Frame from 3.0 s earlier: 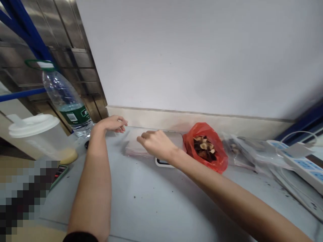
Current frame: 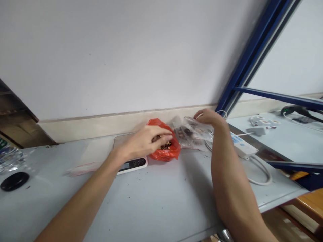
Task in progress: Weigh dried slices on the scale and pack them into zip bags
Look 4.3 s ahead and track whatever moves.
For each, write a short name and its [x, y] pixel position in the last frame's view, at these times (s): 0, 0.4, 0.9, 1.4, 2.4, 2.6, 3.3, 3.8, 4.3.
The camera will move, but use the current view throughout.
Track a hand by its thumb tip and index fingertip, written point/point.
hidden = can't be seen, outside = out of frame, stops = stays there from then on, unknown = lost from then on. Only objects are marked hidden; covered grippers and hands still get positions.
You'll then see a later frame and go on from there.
clear zip bag: [196, 129] [159, 119] [128, 125] [127, 129] [124, 143] [125, 143] [127, 140] [132, 134] [145, 114]
left hand: [171, 137]/[173, 138] [142, 115]/[139, 110] [119, 112]/[117, 114] [118, 119]/[117, 116] [135, 139]/[133, 147] [136, 139]/[133, 147] [127, 136]/[127, 143] [132, 126]/[132, 133] [129, 109]/[126, 104]
right hand: [195, 123]/[191, 123] [156, 125]/[155, 117] [147, 117]/[149, 129] [144, 132]/[149, 133] [134, 138]/[134, 135] [134, 138]/[137, 134] [141, 132]/[144, 124] [140, 133]/[134, 129] [160, 130]/[152, 120]

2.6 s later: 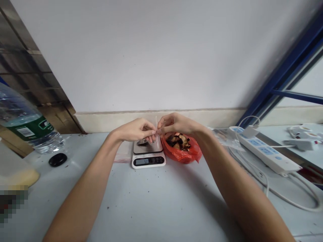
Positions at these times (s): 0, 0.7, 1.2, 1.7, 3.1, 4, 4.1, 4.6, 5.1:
clear zip bag: [150, 138] [151, 135] [156, 131] [170, 112] [109, 142] [116, 152] [116, 152] hidden hidden
left hand: [159, 135]/[156, 143] [152, 132]/[151, 139] [158, 123]/[157, 129] [154, 106]/[150, 101] [94, 119]/[93, 123] [128, 154]/[130, 136] [128, 152]/[132, 134] [176, 128]/[180, 131] [187, 131]/[191, 133]
right hand: [158, 135]/[160, 131] [163, 130]/[168, 122] [162, 131]/[156, 126] [184, 129]/[174, 118] [119, 139]/[116, 143] [122, 168]/[116, 169] [127, 166]/[118, 168] [206, 123]/[206, 123] [223, 127]/[221, 124]

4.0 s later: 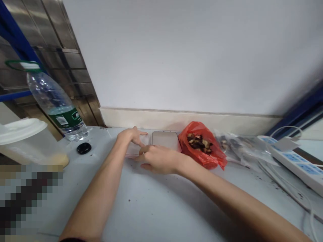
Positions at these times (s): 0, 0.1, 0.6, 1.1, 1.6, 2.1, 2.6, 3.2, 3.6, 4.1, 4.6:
clear zip bag: hidden hidden hidden [268, 146] [213, 116] [186, 126] [182, 135] [186, 130] [196, 110] [202, 124] [209, 113]
left hand: [147, 150]/[148, 133] [147, 148]/[150, 131] [205, 130]/[209, 133] [217, 135]/[221, 136] [201, 108]/[190, 97] [178, 114]/[174, 106] [185, 135]/[186, 140] [193, 121]/[193, 125] [181, 105]/[176, 98] [202, 111]/[193, 108] [214, 100]/[208, 98]
right hand: [143, 163]/[137, 163] [150, 162]/[141, 162] [235, 128]/[234, 128] [256, 135]/[253, 131] [229, 112]/[222, 108] [199, 132]/[201, 135] [190, 135]/[193, 136] [195, 129]/[188, 129] [202, 123]/[199, 95] [226, 134]/[220, 132] [208, 135]/[203, 130]

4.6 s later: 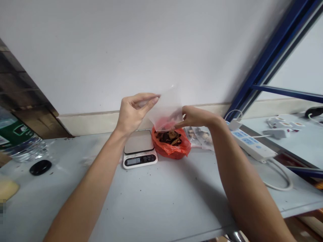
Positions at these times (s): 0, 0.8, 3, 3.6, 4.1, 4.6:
clear zip bag: [166, 110] [98, 128] hidden hidden hidden hidden
clear zip bag: hidden hidden hidden [177, 129] [144, 120] [139, 138]
left hand: [162, 98]/[159, 97] [88, 131]/[85, 132] [173, 139]/[172, 139] [164, 114]/[160, 116] [127, 105]/[125, 94] [147, 132]/[143, 135]
right hand: [170, 129]/[167, 125] [113, 125]/[109, 127] unknown

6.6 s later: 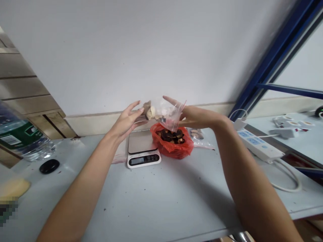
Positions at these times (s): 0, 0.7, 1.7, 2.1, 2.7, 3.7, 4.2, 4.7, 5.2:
clear zip bag: [165, 113] [168, 111] [117, 124] [111, 148] [116, 153] hidden hidden hidden hidden
clear zip bag: hidden hidden hidden hidden hidden [198, 133] [196, 116] [158, 119] [145, 132]
left hand: [144, 107]/[142, 101] [169, 103]/[166, 101] [97, 129]/[93, 125] [102, 137]/[104, 136] [123, 153]/[125, 135] [178, 134]/[171, 134] [167, 117]/[166, 111] [143, 107]/[139, 107] [135, 118]/[133, 109]
right hand: [169, 126]/[161, 98] [176, 132]/[171, 121] [123, 119]/[123, 121] [111, 162]/[115, 163] unknown

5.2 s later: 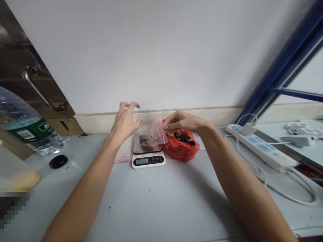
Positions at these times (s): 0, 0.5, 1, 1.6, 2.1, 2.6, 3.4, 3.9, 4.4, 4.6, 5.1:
clear zip bag: [152, 132] [151, 134] [152, 136] [152, 136] [151, 138] [154, 134] [155, 121] [165, 111] [176, 113] [176, 114] [172, 97]
left hand: [141, 119]/[140, 110] [158, 133]/[159, 138] [162, 134]/[161, 138] [158, 132]/[158, 139] [153, 134]/[154, 139] [152, 132]/[152, 137] [141, 106]/[142, 108] [156, 106]/[151, 107] [180, 105]/[174, 106] [182, 103]/[176, 103] [166, 85]/[159, 91]
right hand: [162, 132]/[167, 133] [161, 132]/[161, 135] [163, 133]/[161, 126] [163, 134]/[165, 125] [164, 133]/[164, 124] [169, 128]/[170, 121] [166, 131]/[153, 109] [188, 129]/[178, 116] [190, 130]/[185, 122] [186, 131]/[181, 124] [180, 117]/[180, 117]

